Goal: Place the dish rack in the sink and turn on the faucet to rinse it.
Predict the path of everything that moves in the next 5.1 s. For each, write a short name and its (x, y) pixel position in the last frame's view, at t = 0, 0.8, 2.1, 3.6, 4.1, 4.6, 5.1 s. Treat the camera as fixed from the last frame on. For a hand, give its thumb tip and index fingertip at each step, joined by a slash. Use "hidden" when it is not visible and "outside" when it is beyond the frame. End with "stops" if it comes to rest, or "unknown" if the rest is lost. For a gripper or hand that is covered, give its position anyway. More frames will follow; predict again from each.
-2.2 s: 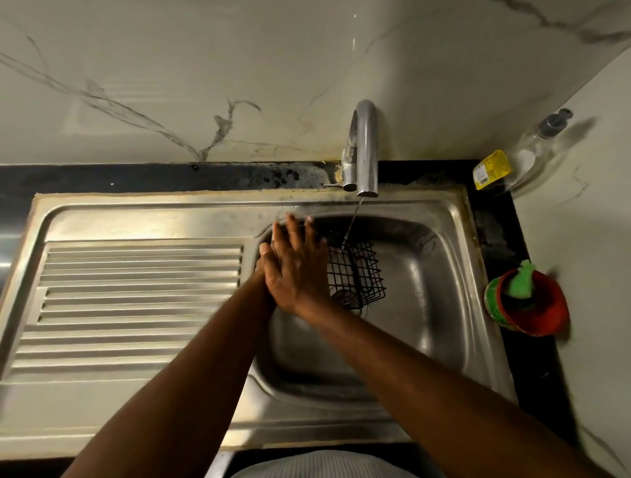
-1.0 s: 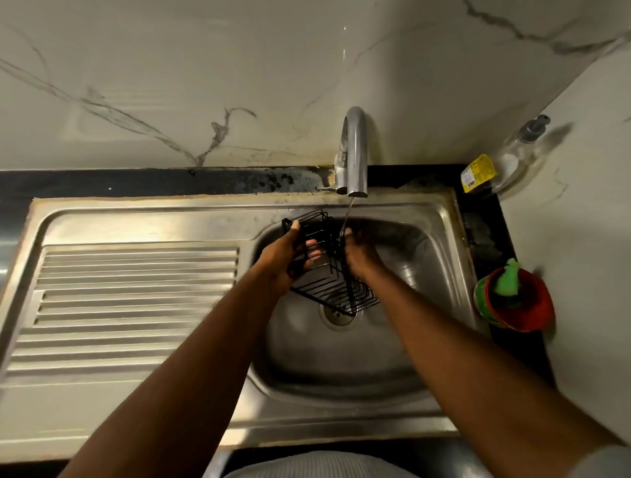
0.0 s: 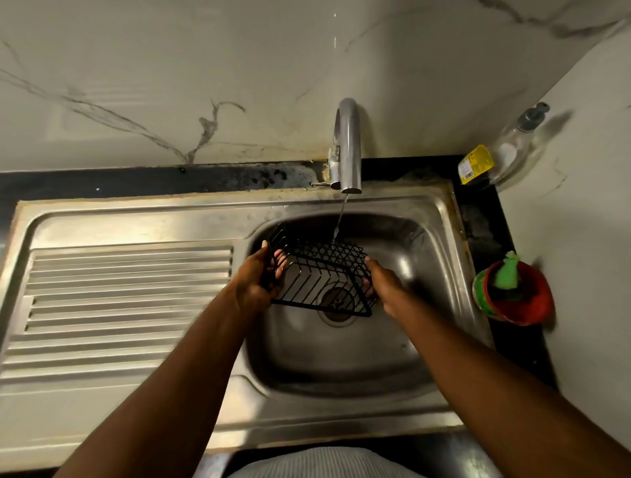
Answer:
black wire dish rack: (320, 274) (342, 249) (364, 268) (343, 238) (343, 241) (334, 232) (335, 238)
left hand: (268, 243)/(281, 253) (304, 249)/(291, 240) (290, 234)/(309, 242) (271, 206)/(296, 225) (275, 199)/(299, 216) (262, 197)/(283, 214) (268, 197)/(286, 210)
right hand: (365, 257)/(362, 274) (369, 186)/(383, 198) (286, 272)/(290, 223) (300, 283)/(277, 245) (333, 244)/(346, 204) (301, 278)/(284, 264) (323, 263)/(353, 244)

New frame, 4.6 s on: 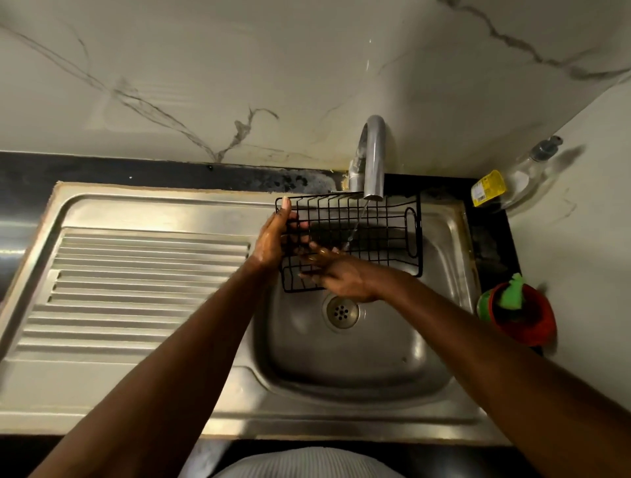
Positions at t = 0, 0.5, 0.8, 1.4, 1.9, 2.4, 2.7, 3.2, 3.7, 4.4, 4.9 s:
black wire dish rack: (351, 239) (351, 244) (352, 236) (357, 223) (364, 213) (373, 206) (370, 218) (374, 218) (365, 224) (340, 215) (329, 226)
left hand: (288, 198)/(303, 217) (294, 198)/(306, 213) (295, 194)/(305, 201) (307, 181)/(304, 187) (321, 182)/(307, 178) (313, 176)/(308, 173) (322, 183)/(306, 174) (319, 184)/(317, 177) (326, 184)/(312, 176) (275, 176)/(295, 186) (290, 191)/(278, 180)
right hand: (314, 279)/(299, 264) (336, 267)/(366, 253) (292, 286)/(293, 270) (370, 251)/(377, 255) (297, 268)/(299, 239) (380, 228)/(395, 227) (314, 257)/(337, 237) (360, 264)/(359, 236) (273, 289)/(282, 246) (334, 280)/(333, 269) (285, 290)/(288, 274)

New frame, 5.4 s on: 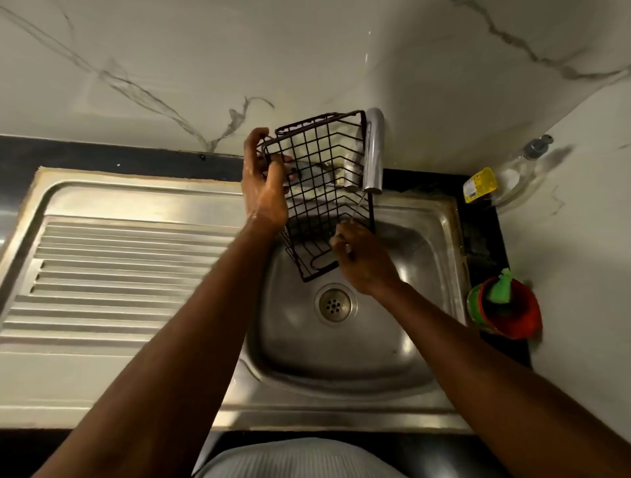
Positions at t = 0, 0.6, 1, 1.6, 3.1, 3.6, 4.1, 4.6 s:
black wire dish rack: (319, 191) (316, 198) (314, 194) (320, 188) (319, 219) (307, 237) (318, 249) (316, 251)
left hand: (278, 168)/(268, 138) (287, 171)/(268, 141) (280, 171)/(265, 142) (275, 174)/(261, 146) (302, 193)/(278, 150) (291, 209)/(265, 172) (317, 214)/(297, 186) (317, 213)/(296, 180)
right hand: (331, 234)/(338, 233) (362, 217)/(352, 213) (357, 206)/(353, 198) (336, 256)/(332, 238) (335, 265)/(336, 267) (326, 269)/(323, 229) (315, 290)/(324, 253) (335, 299)/(321, 274)

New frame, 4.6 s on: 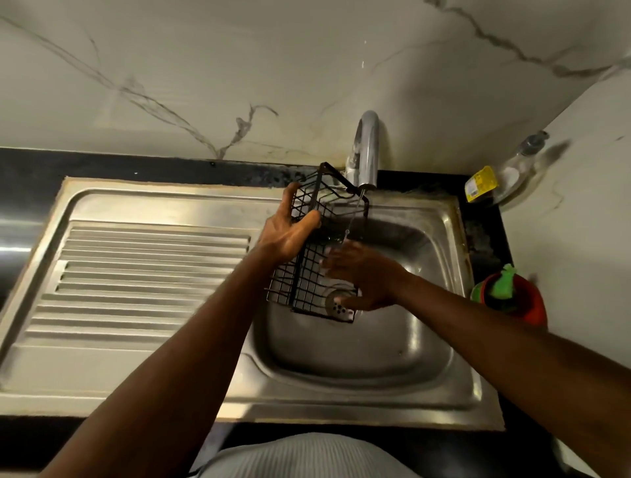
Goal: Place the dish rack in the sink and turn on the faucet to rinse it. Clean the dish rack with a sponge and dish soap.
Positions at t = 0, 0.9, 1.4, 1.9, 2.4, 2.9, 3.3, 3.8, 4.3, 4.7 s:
black wire dish rack: (317, 246) (335, 251) (336, 265) (352, 270) (348, 263) (343, 273) (343, 277) stops
left hand: (318, 211)/(299, 181) (312, 225)/(291, 201) (297, 222)/(284, 229) (305, 237)/(303, 242) (303, 248)/(296, 260) (295, 285)/(293, 276) (297, 282)/(291, 273) (307, 252)/(288, 239) (309, 262)/(294, 251) (319, 258)/(310, 255)
right hand: (339, 295)/(325, 272) (361, 282)/(388, 261) (390, 301)/(372, 294) (420, 263)/(399, 266) (394, 276)/(396, 267) (398, 288)/(392, 279) (384, 294)/(390, 280) (348, 206)/(352, 185) (330, 184)/(332, 187) (355, 186)/(356, 175)

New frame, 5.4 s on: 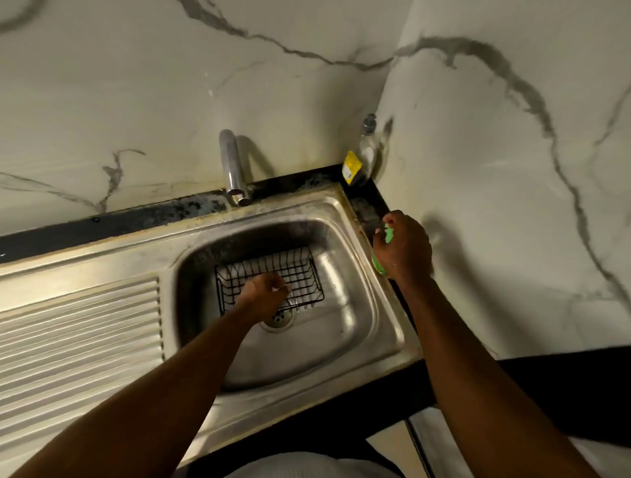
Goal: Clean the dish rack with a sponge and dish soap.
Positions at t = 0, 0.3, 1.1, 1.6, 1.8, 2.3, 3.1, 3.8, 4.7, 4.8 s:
black wire dish rack: (269, 283) (269, 283) (269, 283) (269, 284) (272, 282) (280, 301) (275, 300) (267, 294) (310, 291) (311, 292)
green sponge: (387, 235) (392, 239) (397, 243) (391, 219) (368, 227) (309, 243) (302, 236) (312, 228) hidden hidden
left hand: (287, 288)/(283, 286) (302, 301)/(299, 303) (293, 307)/(289, 307) (269, 319)/(274, 303) (272, 309)/(277, 303) (271, 269)/(273, 277) (260, 274)/(266, 287) (252, 267)/(258, 280) (298, 266)/(301, 273) (301, 268)/(303, 273)
right hand: (381, 232)/(385, 222) (385, 253)/(401, 241) (395, 256)/(403, 241) (386, 227)/(395, 214) (369, 238)/(368, 231) (316, 251)/(312, 226) (311, 232)/(311, 227) (320, 232)/(312, 214) (385, 260)/(388, 246) (386, 260)/(391, 248)

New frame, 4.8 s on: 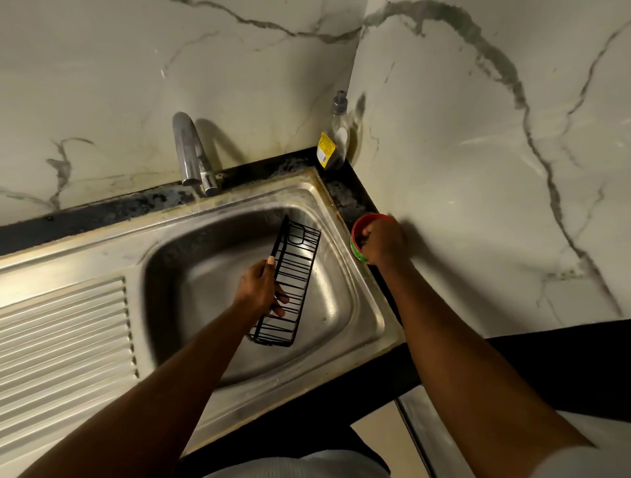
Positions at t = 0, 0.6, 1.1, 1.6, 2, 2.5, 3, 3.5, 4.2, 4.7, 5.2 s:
black wire dish rack: (286, 283) (290, 289) (281, 275) (252, 276) (236, 278) (226, 281) (217, 291) (217, 298) (214, 300) (218, 295) (219, 302)
green sponge: hidden hidden (290, 232) (255, 243) (235, 258) (230, 279) (225, 300) (192, 260) (211, 284) (233, 305) (256, 327)
left hand: (273, 259)/(277, 264) (280, 264)/(282, 271) (264, 250)/(274, 263) (233, 248)/(244, 262) (211, 252)/(229, 268) (196, 264)/(219, 275) (191, 277)/(213, 287) (199, 290)/(217, 306) (203, 285)/(218, 303) (199, 289)/(216, 303) (195, 290)/(211, 306)
right hand: (362, 245)/(367, 233) (379, 237)/(386, 227) (301, 236)/(292, 220) (270, 254)/(258, 241) (255, 254)/(237, 249) (234, 311)/(217, 301) (233, 298)/(220, 291) (201, 269)/(195, 262) (217, 289)/(214, 284) (220, 341)/(218, 341) (264, 339)/(254, 332)

